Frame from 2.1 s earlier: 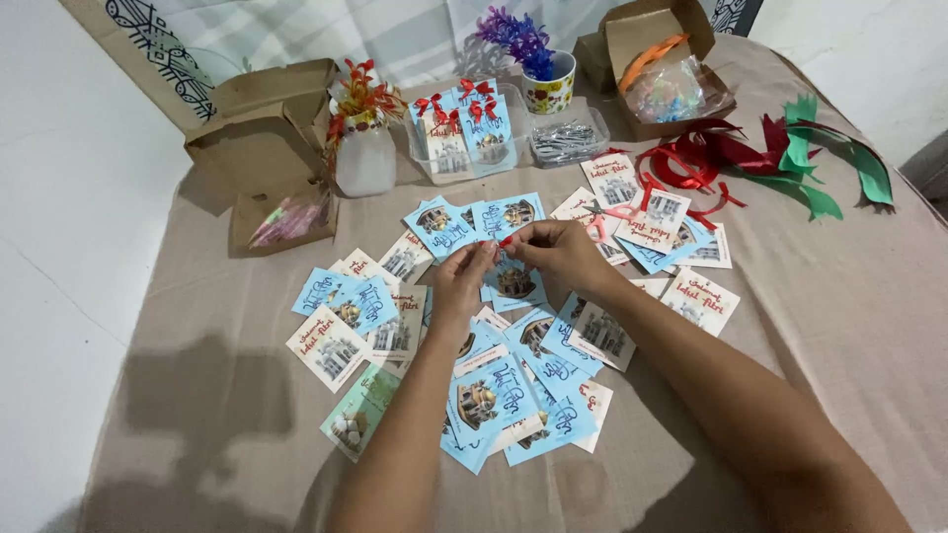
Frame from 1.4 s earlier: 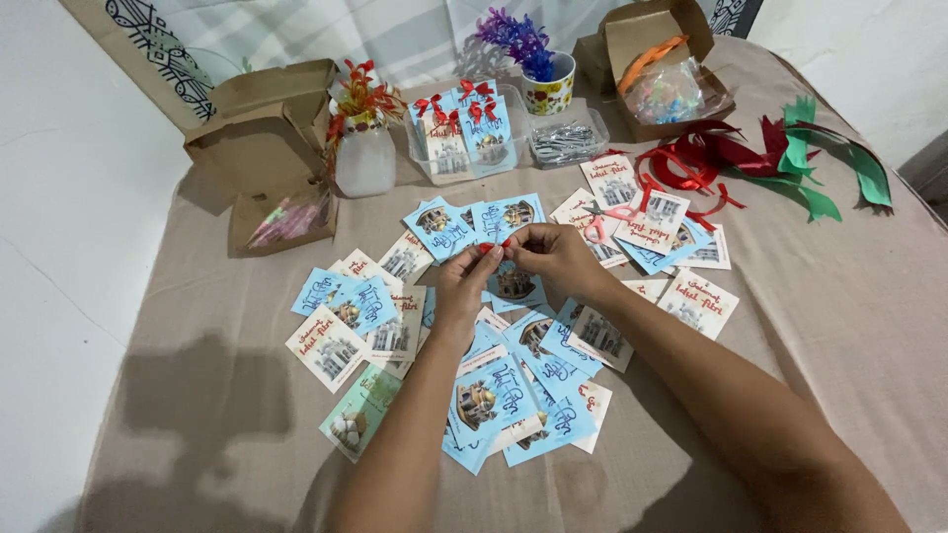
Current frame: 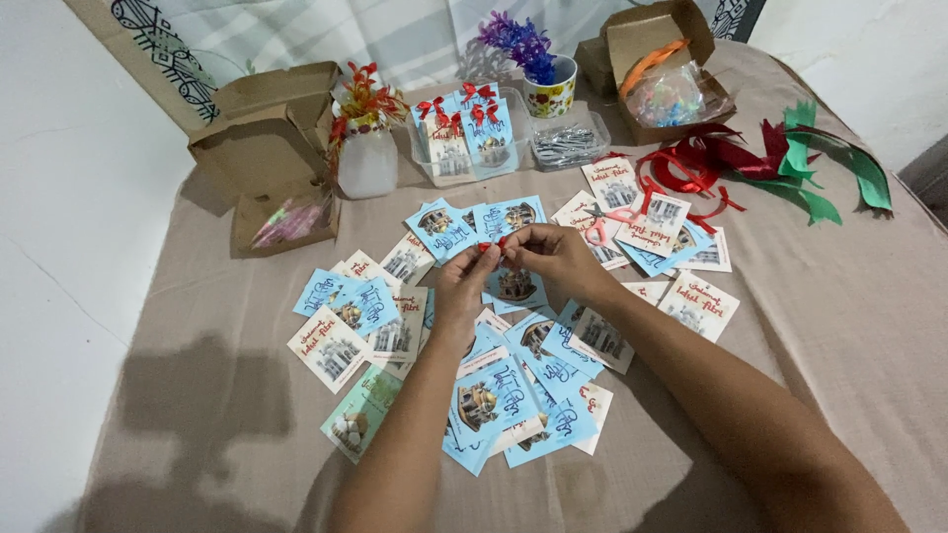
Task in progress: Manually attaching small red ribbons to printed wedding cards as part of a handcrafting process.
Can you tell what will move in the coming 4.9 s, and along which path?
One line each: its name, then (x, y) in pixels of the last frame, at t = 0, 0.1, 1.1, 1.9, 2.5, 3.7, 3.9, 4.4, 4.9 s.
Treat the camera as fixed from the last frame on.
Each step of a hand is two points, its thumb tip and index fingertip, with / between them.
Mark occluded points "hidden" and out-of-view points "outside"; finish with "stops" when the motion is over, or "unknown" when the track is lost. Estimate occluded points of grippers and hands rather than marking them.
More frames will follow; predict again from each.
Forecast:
small red ribbon bow: (493, 244) (490, 242) (504, 251) (514, 264) (497, 243) (502, 270) (500, 269) (496, 250) (498, 249)
left hand: (500, 245)/(501, 248) (495, 246)/(494, 246) (507, 250)/(506, 253) (508, 258)/(513, 256) (497, 249)/(498, 242) (495, 266)/(499, 272) (494, 266)/(494, 272) (491, 247)/(491, 252) (493, 253)/(494, 255)
right hand: (504, 253)/(501, 252) (511, 244)/(502, 238) (516, 236)/(509, 236) (516, 237)/(513, 255) (506, 248)/(505, 242) (508, 267)/(500, 256) (508, 268)/(502, 259) (503, 256)/(499, 248) (506, 253)/(500, 246)

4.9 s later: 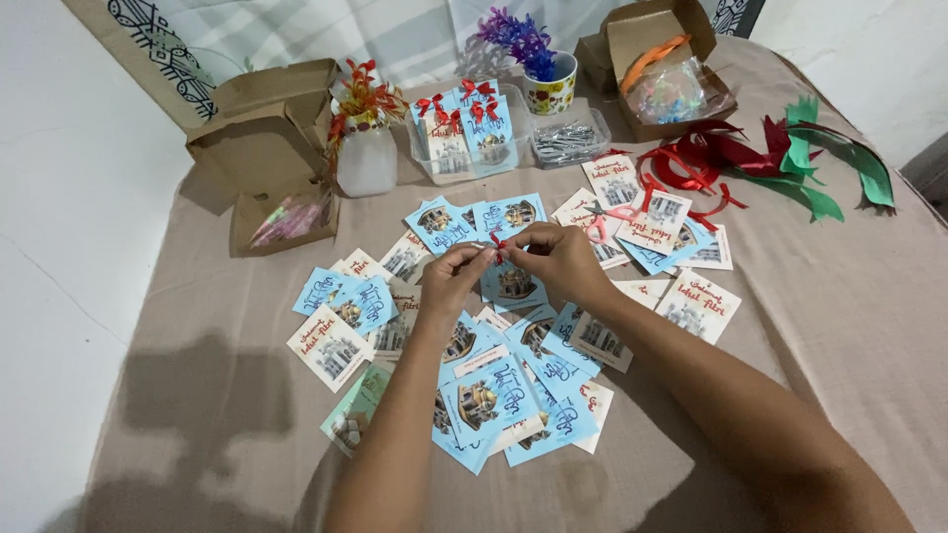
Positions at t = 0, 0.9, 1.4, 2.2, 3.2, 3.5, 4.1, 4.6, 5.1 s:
small red ribbon bow: (498, 247) (501, 245) (503, 244) (502, 267) (505, 257) (506, 251) (507, 252) (544, 201) (541, 206)
left hand: (493, 252)/(494, 254) (496, 252)/(498, 254) (498, 251)/(500, 257) (497, 256)/(498, 261) (492, 257)/(498, 249) (489, 255)/(493, 252) (494, 251)/(497, 252) (514, 269)/(497, 239) (531, 294)/(487, 243)
right hand: (506, 251)/(501, 244) (509, 249)/(504, 246) (509, 249)/(506, 249) (508, 262)/(500, 251) (508, 255)/(501, 251) (505, 261)/(496, 244) (507, 259)/(499, 244) (544, 207)/(543, 199) (539, 212)/(538, 203)

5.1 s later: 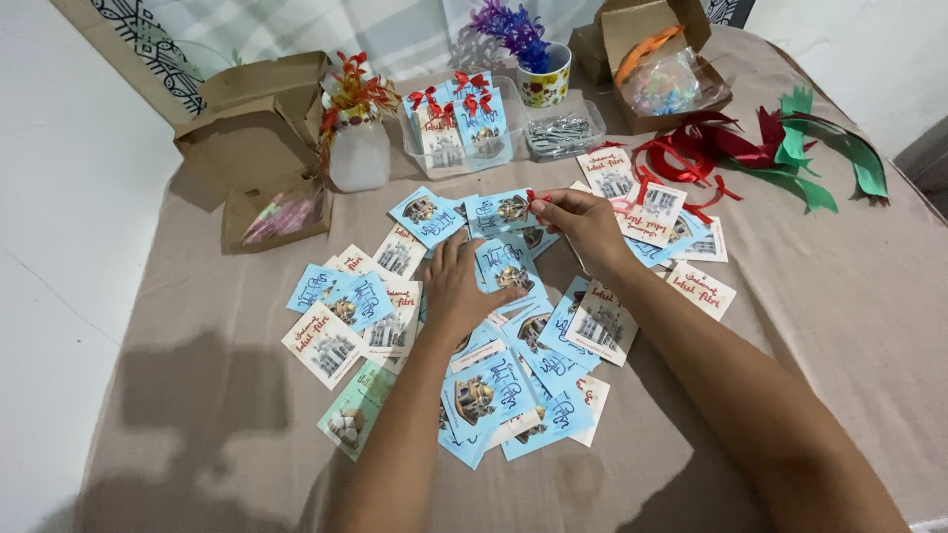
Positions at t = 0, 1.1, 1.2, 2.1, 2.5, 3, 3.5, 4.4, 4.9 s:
small red ribbon bow: (535, 200) hidden hidden hidden hidden hidden hidden (513, 256) (516, 259)
blue printed card: (507, 268) (487, 272) (494, 278) (503, 284) (503, 287) (503, 287) (498, 281) (443, 254) (452, 258)
left hand: (526, 288)/(481, 238) (483, 243)/(487, 250) (485, 246)/(488, 245) (491, 249)/(495, 247) (487, 250)/(493, 248) (491, 250)/(495, 250) (488, 249)/(487, 245) (419, 227)/(419, 234) (432, 231)/(432, 234)
right hand: (533, 206)/(532, 197) (497, 249)/(494, 224) (496, 249)/(494, 238) (501, 249)/(494, 242) (499, 254)/(494, 247) (499, 252)/(497, 247) (499, 247)/(493, 239) (525, 224)/(519, 206) (510, 267)/(499, 248)

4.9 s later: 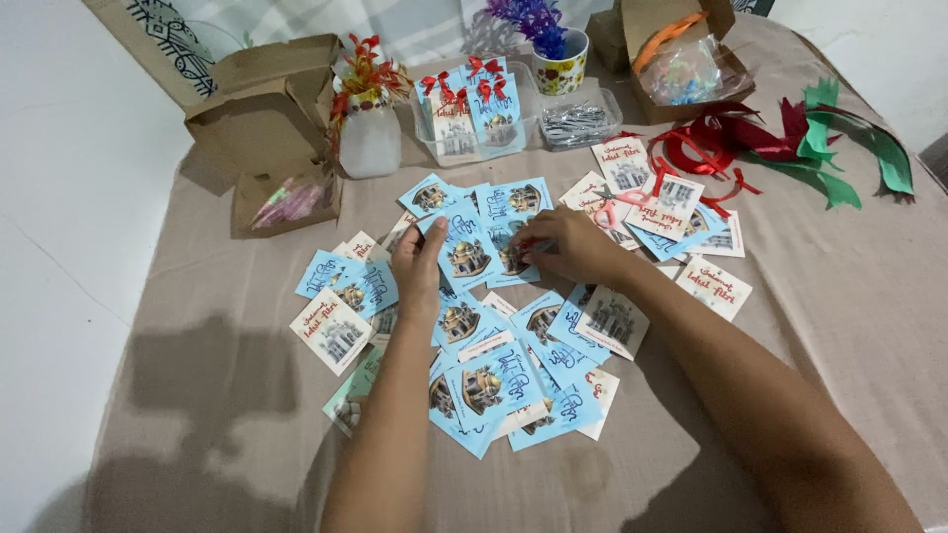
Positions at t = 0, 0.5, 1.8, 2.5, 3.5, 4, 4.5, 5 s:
small red ribbon bow: (527, 250) hidden (535, 232) (542, 228) (532, 223) stops
blue printed card: (464, 247) (480, 254) (501, 260) (510, 262) (514, 261) (510, 262) (515, 263) (517, 263)
left hand: (443, 219)/(443, 223) (464, 228)/(463, 226) (480, 233)/(482, 230) (492, 231)/(493, 225) (493, 230)/(494, 223) (490, 228)/(493, 222) (496, 232)/(498, 224) (499, 239)/(500, 228)
right hand: (521, 258)/(511, 238) (518, 251)/(524, 245) (506, 232)/(501, 213) (515, 238)/(514, 205) stops

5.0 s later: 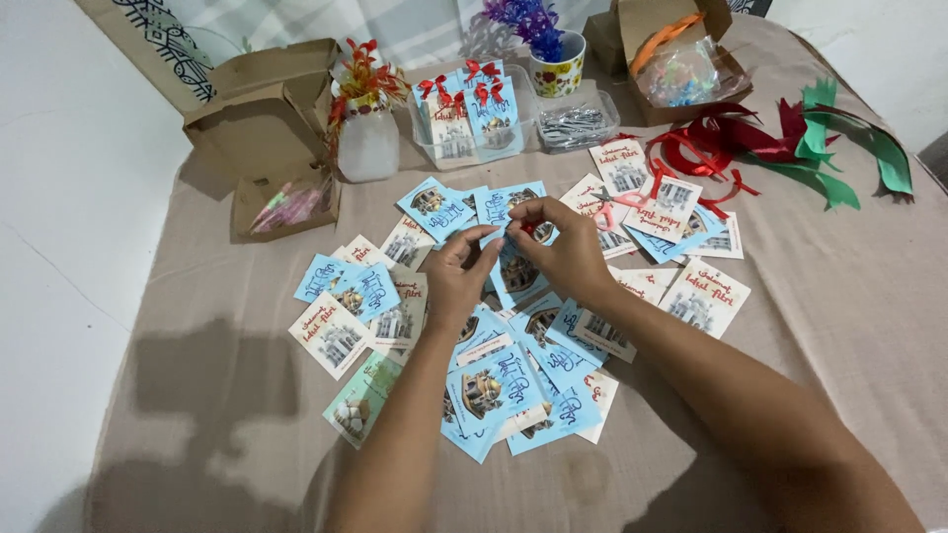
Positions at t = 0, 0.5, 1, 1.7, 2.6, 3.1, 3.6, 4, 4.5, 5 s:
small red ribbon bow: (526, 228) (506, 229) (503, 245) (497, 244) (496, 239) (496, 238) (504, 236) stops
blue printed card: (515, 266) (502, 261) (490, 264) (500, 259) (506, 266) stops
left hand: (497, 243)/(498, 231) (479, 232)/(479, 220) (475, 234)/(480, 228) (479, 230)/(489, 229) (487, 231)/(496, 213) (490, 233)/(500, 218) (488, 235)/(498, 221) (488, 240)/(498, 225) (494, 243)/(503, 227) (488, 237)/(496, 226)
right hand: (513, 235)/(508, 215) (525, 224)/(512, 200) (512, 233)/(493, 230) (505, 237)/(503, 231) (508, 233)/(508, 231) (509, 233)/(509, 229) (505, 241)/(502, 214) (510, 237)/(505, 221) (509, 240)/(510, 227) (506, 247)/(505, 220)

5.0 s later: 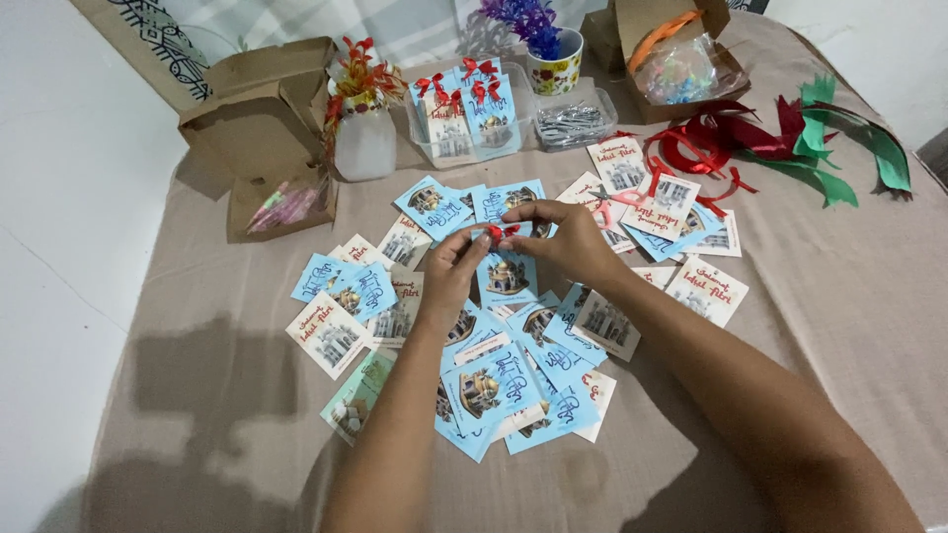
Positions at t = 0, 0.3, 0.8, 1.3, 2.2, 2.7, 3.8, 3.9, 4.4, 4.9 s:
left hand: (485, 235)/(493, 224) (485, 234)/(493, 223) (489, 238)/(494, 231) (495, 237)/(497, 228) (494, 234)/(494, 225) (496, 238)/(496, 233) (506, 242)/(482, 278) (506, 242)/(480, 277) (505, 236)/(490, 273) (512, 233)/(501, 270)
right hand: (503, 246)/(502, 219) (506, 240)/(505, 225) (506, 239)/(504, 228) (509, 239)/(505, 230) (505, 239)/(496, 218) (507, 239)/(501, 225) (511, 233)/(507, 228) stops

